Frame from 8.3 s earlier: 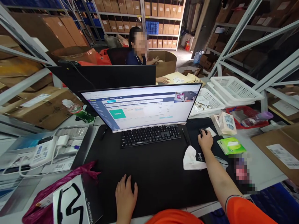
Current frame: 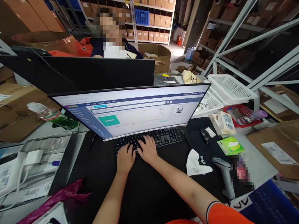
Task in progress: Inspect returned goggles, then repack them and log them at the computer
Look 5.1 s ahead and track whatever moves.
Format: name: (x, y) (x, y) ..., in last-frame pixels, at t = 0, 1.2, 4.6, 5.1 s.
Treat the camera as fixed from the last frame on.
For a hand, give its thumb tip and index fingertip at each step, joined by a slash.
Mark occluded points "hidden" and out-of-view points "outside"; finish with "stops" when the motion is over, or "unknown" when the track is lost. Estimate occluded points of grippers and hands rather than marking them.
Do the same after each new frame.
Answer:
right hand: (137, 149)/(138, 141) (142, 146)/(144, 139) (201, 134)/(201, 130) (201, 135)/(202, 130)

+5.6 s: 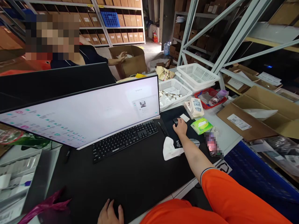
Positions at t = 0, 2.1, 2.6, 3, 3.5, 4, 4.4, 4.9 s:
magenta plastic mailer bag: (40, 210) (40, 210) (40, 210) (52, 219) (70, 195) (130, 179) (141, 186) (143, 185)
black goggle frame on white card in clear sleeve: (34, 221) outside (87, 223) outside stops
gray handheld barcode scanner: (195, 144) (197, 146) (196, 147) (187, 160) (136, 216) (154, 199) (157, 184) (154, 187)
right hand: (175, 124)/(177, 119) (193, 153)/(198, 147) (192, 153)/(194, 152) (185, 178)/(186, 174) outside outside/(144, 210) (164, 200)/(159, 191) (163, 201)/(161, 197)

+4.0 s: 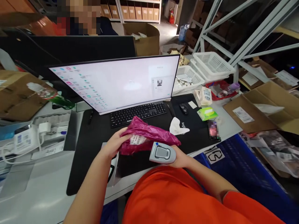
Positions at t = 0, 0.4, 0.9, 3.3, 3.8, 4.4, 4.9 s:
magenta plastic mailer bag: (146, 137) (151, 147) (153, 147) (63, 179) (60, 189) (68, 165) (68, 165)
black goggle frame on white card in clear sleeve: (111, 168) (111, 168) (111, 168) (108, 167) (77, 165) (80, 163) (80, 163)
gray handheld barcode scanner: (163, 153) (163, 148) (161, 150) (197, 130) stops
left hand: (134, 135)/(133, 129) (145, 145)/(135, 136) (145, 153)/(138, 139) (85, 187)/(82, 179) (83, 188)/(83, 182) (126, 166)/(129, 161) (124, 159)/(127, 153)
right hand: (162, 168)/(156, 156) (169, 158)/(165, 152) (168, 158)/(167, 156) (120, 157)/(100, 154) (91, 171)/(83, 148) (181, 109)/(186, 105) (180, 110)/(181, 105)

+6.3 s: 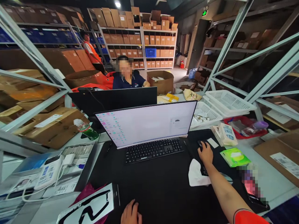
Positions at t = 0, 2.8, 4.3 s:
magenta plastic mailer bag: (86, 202) outside hidden
black goggle frame on white card in clear sleeve: (88, 208) (87, 213) (116, 181)
left hand: (135, 211)/(138, 204) outside unknown
right hand: (200, 148)/(202, 142) (114, 213)/(104, 190) (225, 193)/(225, 192)

